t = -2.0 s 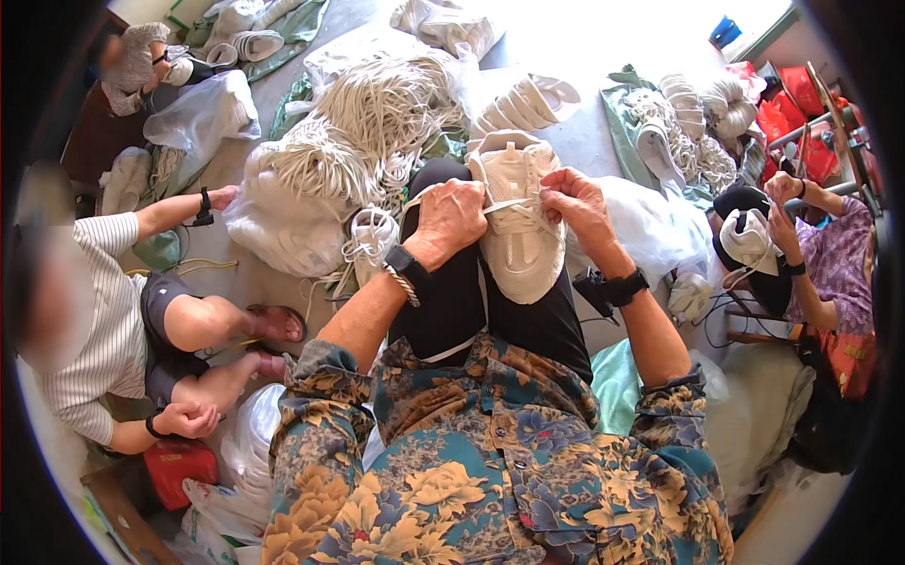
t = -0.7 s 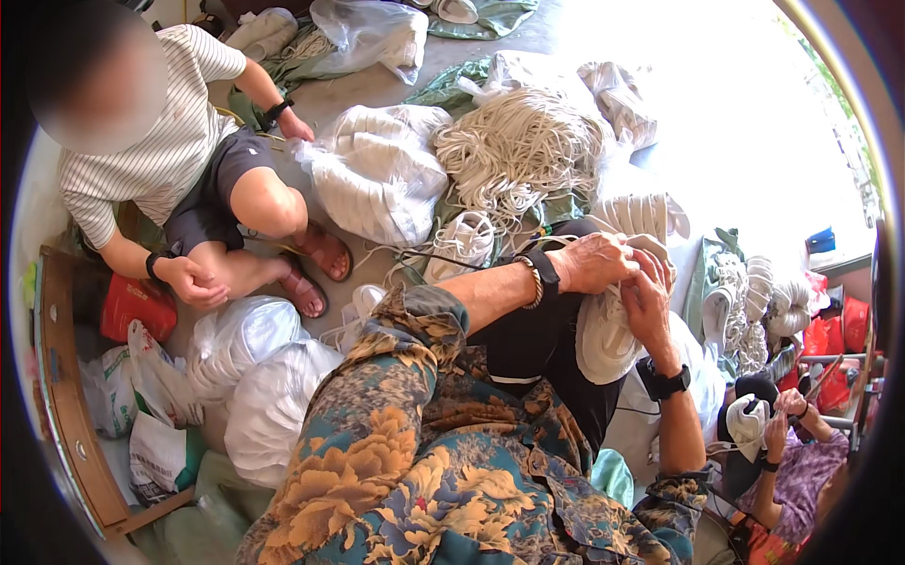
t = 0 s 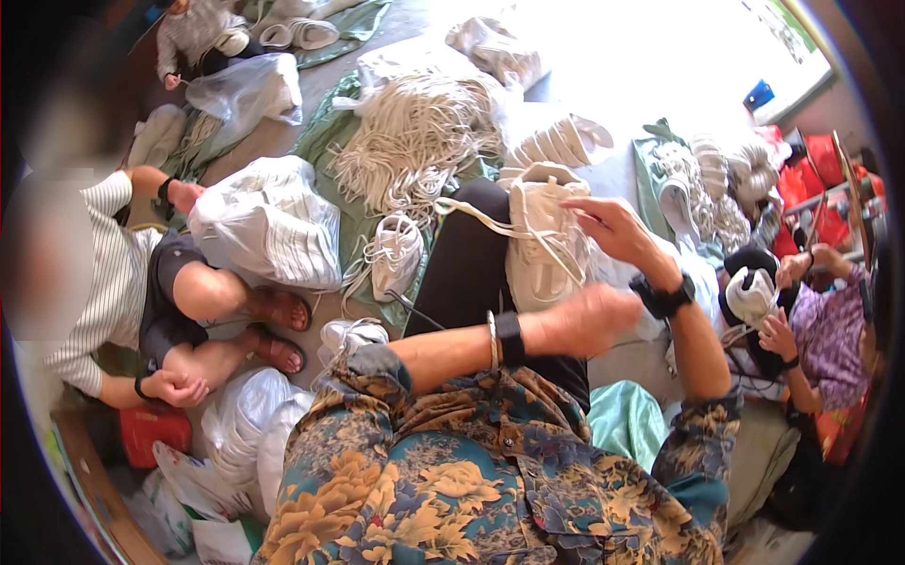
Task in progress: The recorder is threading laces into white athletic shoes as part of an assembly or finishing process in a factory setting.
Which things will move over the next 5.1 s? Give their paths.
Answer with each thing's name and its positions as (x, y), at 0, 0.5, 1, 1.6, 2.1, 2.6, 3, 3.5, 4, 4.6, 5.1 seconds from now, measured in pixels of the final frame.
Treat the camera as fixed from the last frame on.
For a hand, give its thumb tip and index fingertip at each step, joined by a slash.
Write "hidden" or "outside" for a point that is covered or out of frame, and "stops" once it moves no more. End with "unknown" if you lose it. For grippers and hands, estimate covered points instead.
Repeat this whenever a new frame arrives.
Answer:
white shoelace: (534, 236) (492, 223) (526, 226) (545, 229) stops
left hand: (615, 317)/(616, 316) (564, 228)/(564, 227) (493, 207)/(487, 213) (538, 216)/(530, 216) (534, 218)/(528, 220) (533, 226)/(527, 218) (532, 222)/(526, 217) (537, 221)/(528, 217) (525, 209)/(517, 211) (511, 307)/(519, 307) (529, 211)/(527, 211)
right hand: (582, 219)/(571, 205) (585, 230)/(581, 218) (570, 221)/(570, 215) (564, 216)/(558, 204) (564, 221)/(564, 218) (564, 217)/(567, 215) (562, 214)/(564, 208) (560, 222)/(561, 195) (562, 208)/(559, 194) (430, 269)/(433, 266) (555, 210)/(555, 203)

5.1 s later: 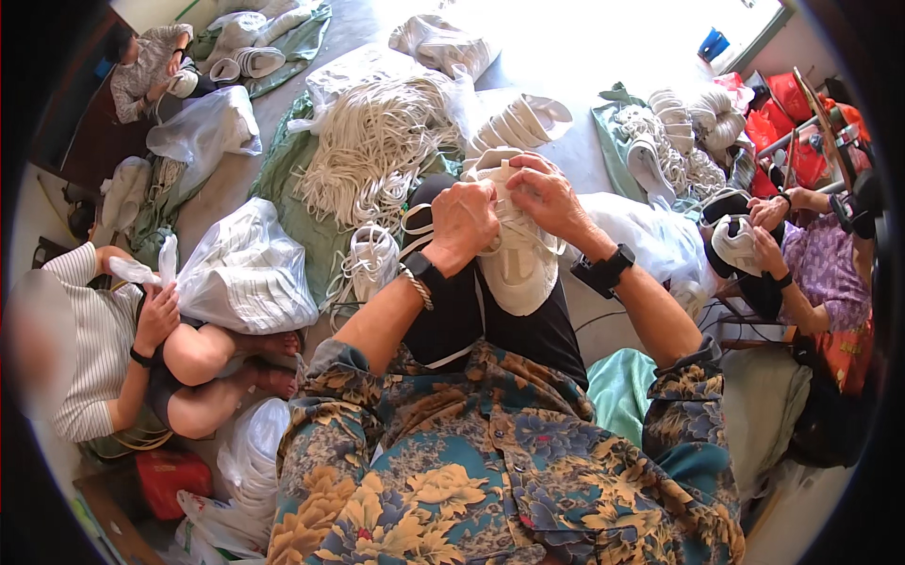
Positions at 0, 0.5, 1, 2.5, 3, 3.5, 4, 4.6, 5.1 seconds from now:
white shoelace: (508, 212) (507, 213) (513, 213) (517, 222) (529, 218) (522, 205) (517, 208) (511, 210) (508, 215)
left hand: (490, 200)/(489, 200) (493, 206)/(497, 192) (501, 207)/(499, 184) (510, 202)/(511, 193) (525, 196)/(525, 187) (476, 217)/(468, 196) (403, 208)/(401, 206) (412, 218)/(412, 211) (490, 210)/(485, 210)
right hand: (517, 193)/(516, 186) (515, 199)/(515, 191) (524, 198)/(520, 190) (522, 206)/(524, 200) (545, 203)/(538, 189) (701, 164)/(689, 154) (734, 176)/(717, 173) (734, 180)/(718, 178) (526, 217)/(528, 213)

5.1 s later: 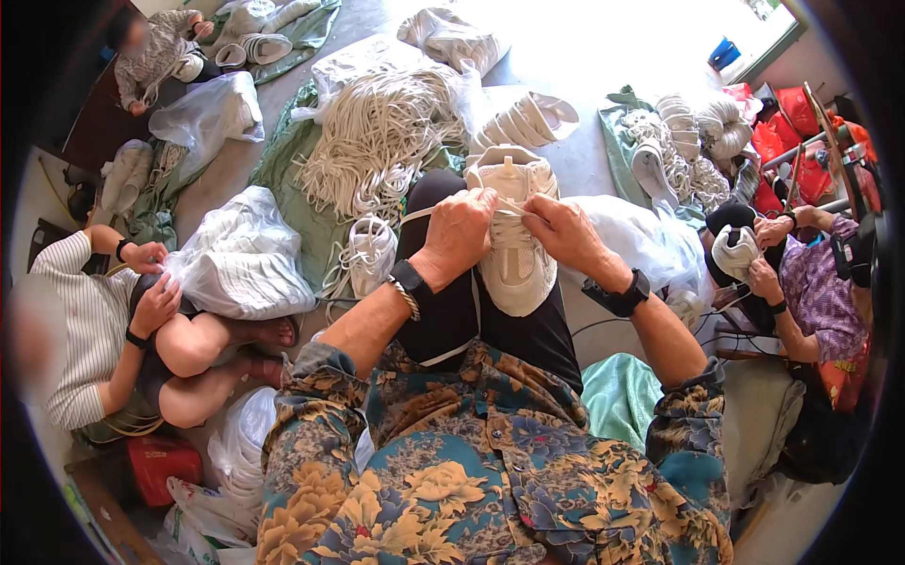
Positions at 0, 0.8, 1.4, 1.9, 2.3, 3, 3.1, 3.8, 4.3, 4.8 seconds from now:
white shoelace: (509, 213) (505, 206) (508, 205) (517, 207) (515, 209) (514, 211) (510, 210) (506, 211) (508, 212) (486, 215)
left hand: (490, 207)/(486, 207) (475, 216)/(471, 212) (411, 198)/(414, 204) (415, 190)/(426, 197) (265, 247)/(267, 252) (340, 225)/(348, 228) (395, 207)/(403, 207) (471, 206)/(468, 211) (483, 201)/(477, 205) (473, 203)/(485, 183)
right hand: (527, 216)/(529, 211) (532, 207)/(531, 199) (562, 189)/(549, 172) (805, 237)/(804, 231) (649, 214)/(644, 196) (553, 203)/(549, 205) (548, 204)/(546, 208) (532, 194)/(535, 194) (507, 184)/(505, 183) (493, 203)/(490, 198)

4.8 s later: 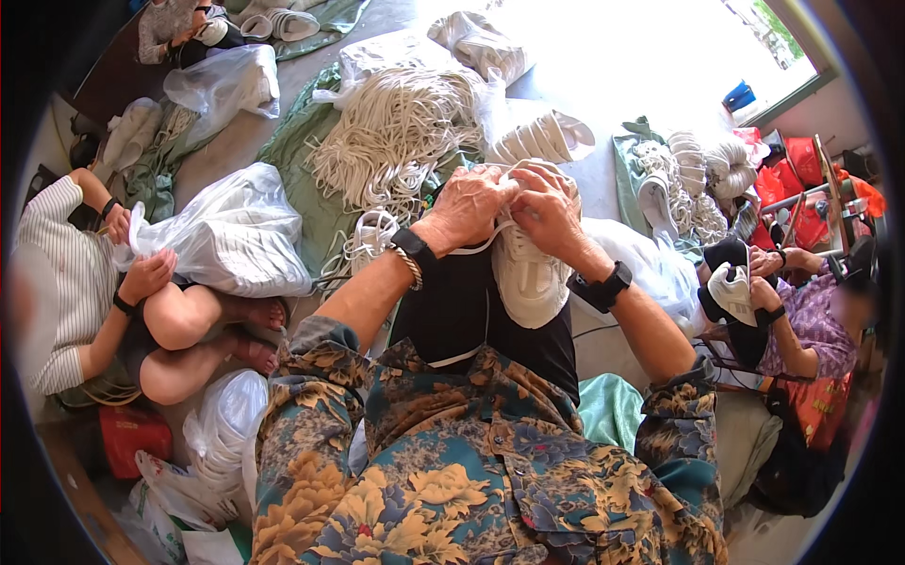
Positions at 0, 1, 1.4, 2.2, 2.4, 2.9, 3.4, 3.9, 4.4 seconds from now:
white shoelace: (509, 223) (532, 227) (540, 224) (531, 210) (539, 212) (536, 216) stops
left hand: (499, 210)/(513, 192) (609, 310)/(609, 307) (539, 199)/(537, 204) (429, 159)/(436, 165) (427, 153)/(438, 155) (288, 193)/(293, 194) (473, 172)/(477, 174) (273, 181)/(283, 175) (355, 191)/(365, 187)
right hand: (517, 213)/(514, 207) (564, 210)/(544, 189) (568, 213)/(562, 204) (577, 178)/(566, 183) (697, 153)/(685, 151) (691, 154)/(677, 152) (744, 183)/(734, 178) (769, 197)/(761, 193) (768, 186)/(759, 179)

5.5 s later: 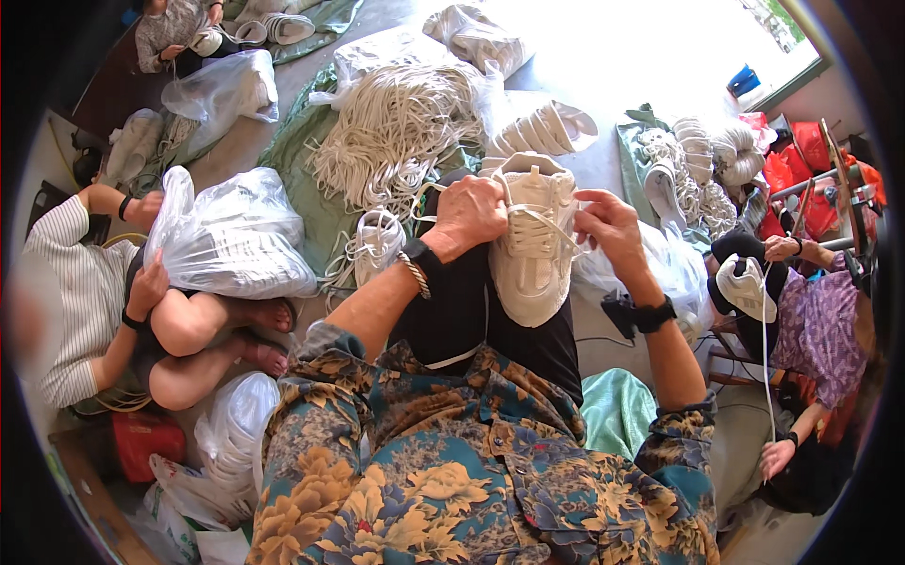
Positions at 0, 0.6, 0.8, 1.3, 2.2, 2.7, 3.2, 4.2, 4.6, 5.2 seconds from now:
white shoelace: (530, 219) (531, 220) (531, 220) (496, 208) (523, 202) (528, 203) (523, 204) stops
left hand: (497, 199)/(493, 201) (510, 196)/(506, 185) (507, 203)/(512, 183) (561, 219)/(556, 214) (432, 158)/(434, 163) (422, 158)/(429, 158) (297, 202)/(302, 200) (492, 196)/(490, 210) (485, 198)/(486, 209) (485, 193)/(484, 199)
right hand: (583, 213)/(577, 207) (563, 199)/(559, 183) (553, 189)/(545, 171) (561, 198)/(558, 188) (561, 192)/(557, 184) (614, 147)/(598, 151) (668, 155)/(653, 149) (617, 191)/(610, 192) (567, 198)/(562, 196) (562, 190)/(555, 177)

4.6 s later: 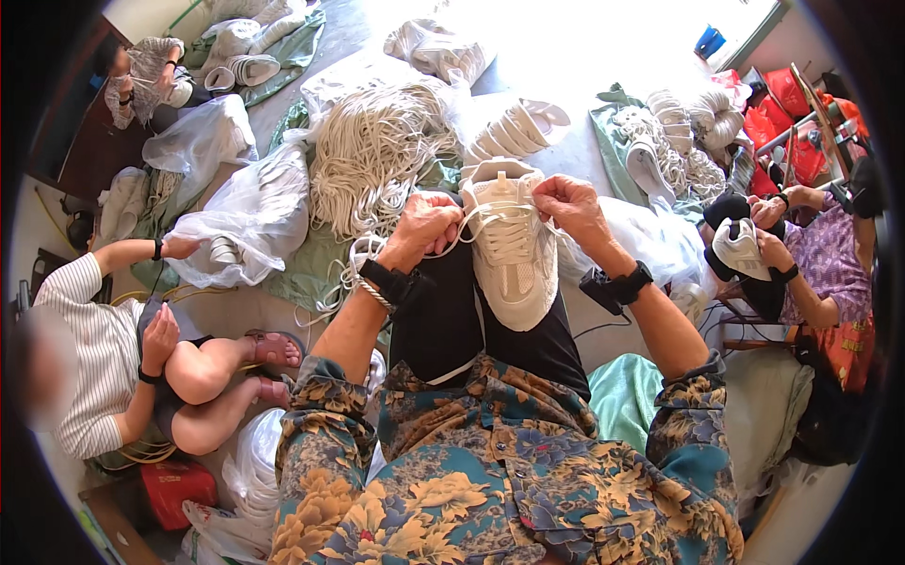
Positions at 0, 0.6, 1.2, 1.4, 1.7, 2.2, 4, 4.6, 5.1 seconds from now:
white shoelace: (501, 216) (495, 216) (493, 237) (493, 238) (495, 216) (509, 220) (494, 217) stops
left hand: (458, 212)/(461, 222) (457, 207)/(459, 213) (464, 213)/(464, 217) (471, 210)/(472, 218) (451, 181)/(453, 173) (507, 188)/(508, 187) (455, 229)/(459, 233) (463, 238)/(466, 238) (459, 244)/(463, 238)
right hand: (539, 198)/(535, 196) (533, 190)/(524, 179) (482, 203)/(481, 202) (488, 204)/(485, 199) (533, 166)/(526, 149) (527, 200)/(520, 177) (539, 199)/(527, 203) (526, 211)/(521, 209) (564, 216)/(557, 212)

